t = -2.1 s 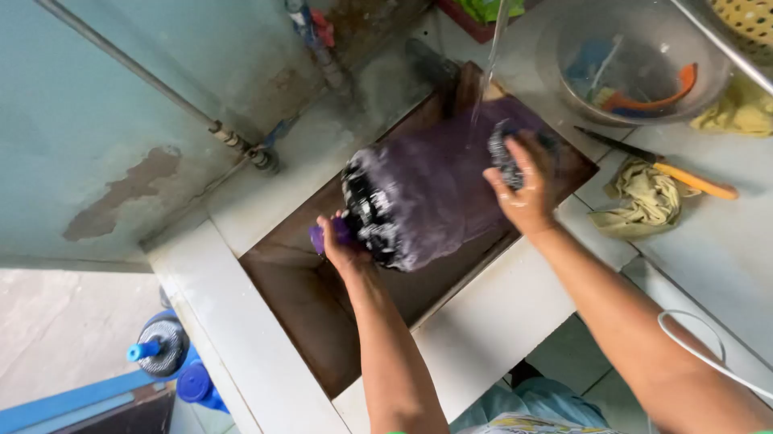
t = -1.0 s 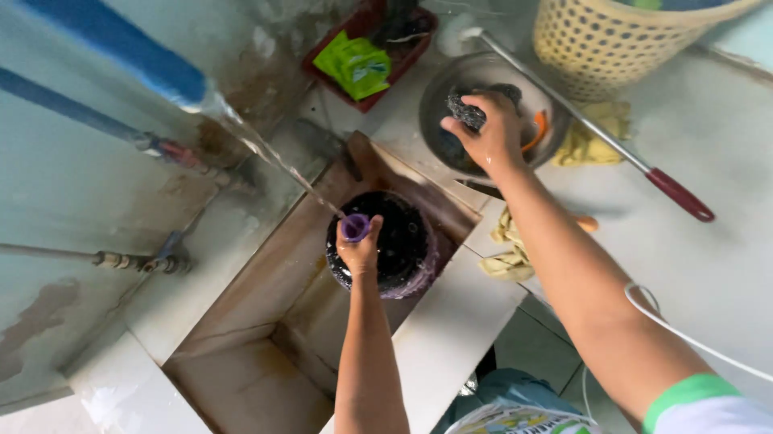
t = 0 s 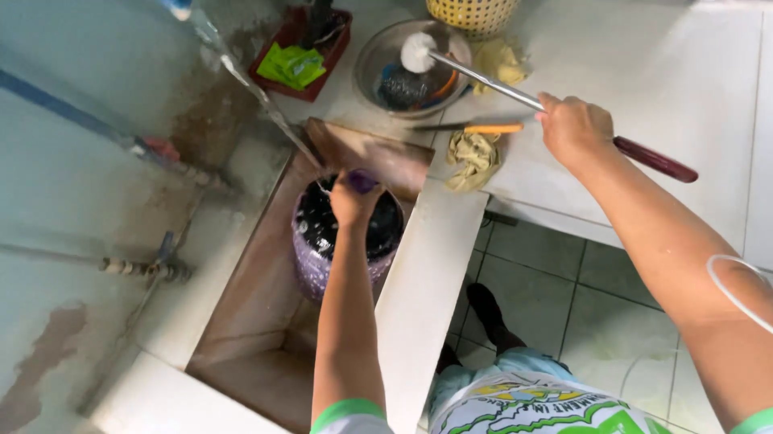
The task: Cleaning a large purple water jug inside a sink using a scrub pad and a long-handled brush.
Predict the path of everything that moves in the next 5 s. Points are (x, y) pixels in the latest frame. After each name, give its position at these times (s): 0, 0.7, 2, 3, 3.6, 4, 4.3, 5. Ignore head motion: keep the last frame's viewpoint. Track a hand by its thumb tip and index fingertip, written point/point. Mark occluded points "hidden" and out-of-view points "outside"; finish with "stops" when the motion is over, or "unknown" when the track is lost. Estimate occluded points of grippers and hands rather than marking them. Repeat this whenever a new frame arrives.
large purple water jug: (347, 240) (322, 276) (118, 385) (99, 433) outside (140, 419) outside (143, 425)
long bottle brush with red handle: (543, 107) (544, 230) (479, 398) outside outside outside (245, 414) (244, 428)
left hand: (381, 186)/(356, 173) (358, 230)/(333, 211) (286, 293)/(270, 278) (276, 373)/(275, 355) (283, 371)/(279, 359) (319, 370)/(307, 359) (322, 382)/(302, 371) (311, 394)/(303, 376)
right hand: (541, 116)/(541, 100) (576, 238)/(580, 238) (476, 359)/(506, 391) (426, 421)/(381, 378) outside/(316, 392) (335, 367)/(333, 355) (344, 361)/(356, 358) (356, 395)/(367, 384)

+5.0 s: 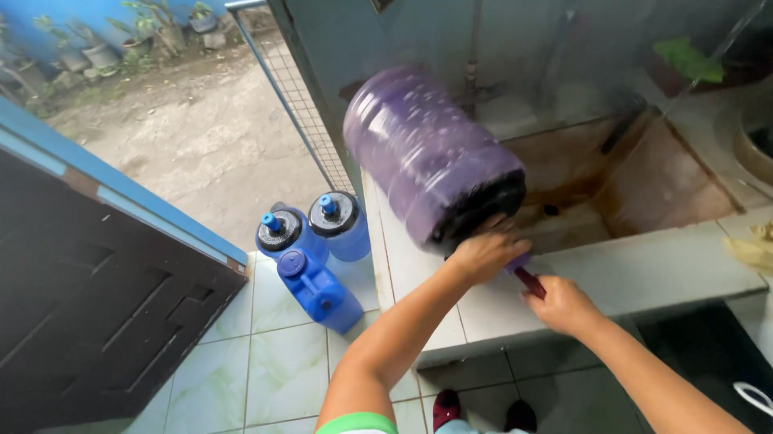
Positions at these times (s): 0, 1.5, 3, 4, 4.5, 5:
large purple water jug: (434, 160) (441, 161) (436, 152) (446, 149) (447, 157) (451, 148)
long bottle brush with red handle: (481, 219) (490, 212) (487, 211) (508, 199) stops
left hand: (509, 257)/(531, 240) (540, 263)/(551, 248) (519, 260)/(539, 242) (547, 256)/(562, 241) (544, 263)/(563, 241) (541, 268)/(557, 247)
right hand: (521, 294)/(530, 299) (541, 280)/(545, 272) (531, 281)/(530, 270) (551, 274)/(551, 267) (552, 276)/(556, 267) (549, 283)/(552, 277)

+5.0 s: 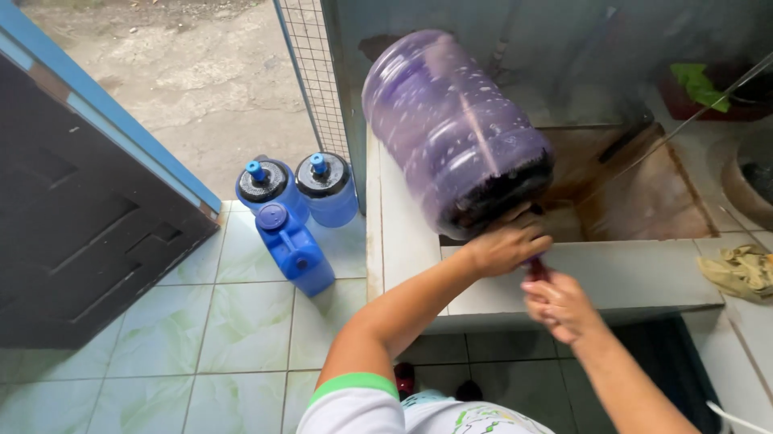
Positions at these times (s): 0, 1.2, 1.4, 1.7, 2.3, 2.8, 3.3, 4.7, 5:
large purple water jug: (458, 134) (452, 157) (449, 158) (459, 153) (450, 150) (454, 153) (446, 159) (447, 158) (442, 153)
long bottle brush with red handle: (500, 195) (487, 235) (489, 229) (488, 229) (487, 232) (488, 235) (478, 236) (473, 230) (472, 217)
left hand: (519, 268)/(539, 250) (511, 279)/(526, 272) (510, 285)/(528, 277) (511, 279)/(528, 270) (512, 287)/(524, 278) (503, 287)/(521, 282) (499, 289)/(518, 276) (502, 286)/(520, 276) (504, 276)/(511, 266)
right hand: (523, 284)/(526, 279) (507, 308)/(514, 326) (512, 314)/(527, 327) (502, 323)/(516, 344) (503, 329)/(514, 348) (513, 321)/(528, 334) (494, 323)/(515, 340) (492, 313)/(496, 320) (497, 303)/(502, 314)

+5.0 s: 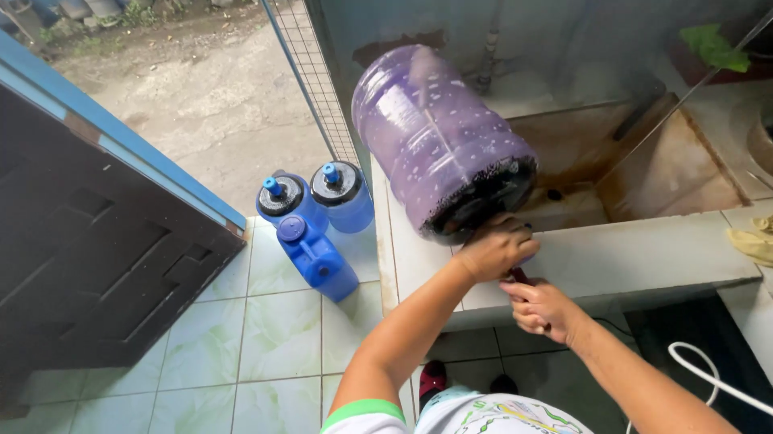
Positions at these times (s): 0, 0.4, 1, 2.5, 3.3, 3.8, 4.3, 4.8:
large purple water jug: (443, 145) (437, 142) (446, 152) (403, 131) (406, 136) (419, 127) (412, 137) (420, 135)
long bottle brush with red handle: (483, 205) (489, 221) (487, 225) (457, 226) (461, 224) (489, 258) (507, 284) (481, 241)
left hand: (520, 261)/(527, 250) (512, 258)/(532, 245) (511, 271)/(529, 245) (468, 200)/(469, 204) (470, 207)/(472, 210) (480, 204)/(483, 211) (478, 204)/(477, 208) (488, 211)/(486, 215)
right hand: (518, 289)/(524, 299) (531, 302)/(541, 306) (511, 304)/(528, 319) (496, 306)/(518, 317) (495, 306)/(514, 315) (522, 343)/(539, 355) (533, 357)/(548, 371) (504, 319)/(518, 335)

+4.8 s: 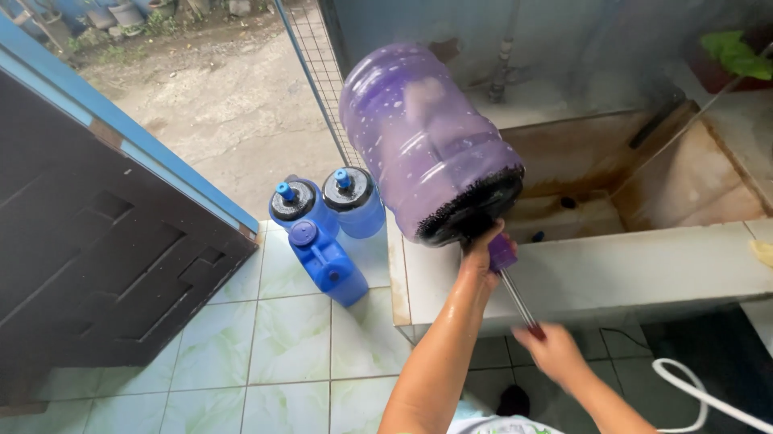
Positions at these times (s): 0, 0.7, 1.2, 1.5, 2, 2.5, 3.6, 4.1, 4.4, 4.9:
large purple water jug: (431, 145) (442, 138) (432, 147) (443, 145) (441, 142) (447, 142) (442, 150) (461, 144) (463, 146) (439, 156)
long bottle brush with red handle: (493, 251) (502, 259) (519, 301) (490, 236) (503, 271) (517, 292) (481, 226) (497, 232) (501, 237) (483, 235)
left hand: (500, 221)/(498, 225) (496, 218)/(498, 226) (504, 217)/(501, 223) (510, 224)/(508, 227) (498, 222)/(498, 226) (512, 226)/(507, 228) (501, 226)/(501, 231) (519, 236)/(519, 241) (524, 237)/(522, 242) (506, 229)/(508, 235)
right hand: (516, 332)/(532, 348) (526, 343)/(542, 356) (542, 372)/(557, 385) (512, 314)/(523, 330) (526, 347)/(536, 359) (535, 359)/(541, 366) (506, 303)/(517, 321) (514, 309)/(526, 317) (518, 313)/(526, 320) (513, 314)/(527, 324)

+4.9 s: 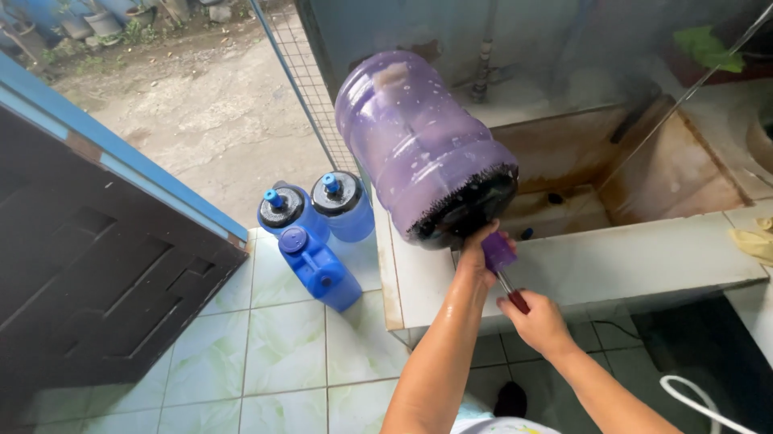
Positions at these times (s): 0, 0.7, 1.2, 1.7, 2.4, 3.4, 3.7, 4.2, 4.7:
long bottle brush with red handle: (472, 227) (508, 281) (480, 247) (462, 209) (503, 277) (475, 223) (504, 266) (479, 226) (515, 273)
left hand: (494, 220)/(497, 226) (488, 215)/(485, 215) (489, 219)/(489, 224) (488, 221)/(491, 223) (495, 222)/(491, 226) (505, 220)/(497, 220) (502, 218)/(493, 218) (504, 217)/(499, 220) (499, 201)/(494, 203)
right hand: (504, 303)/(518, 313) (531, 351)/(540, 353) (510, 318)/(523, 327) (497, 295)/(509, 300) (527, 346)/(545, 361) (510, 304)/(526, 313) (526, 335)/(542, 346) (505, 293)/(517, 312) (544, 350)/(553, 368)

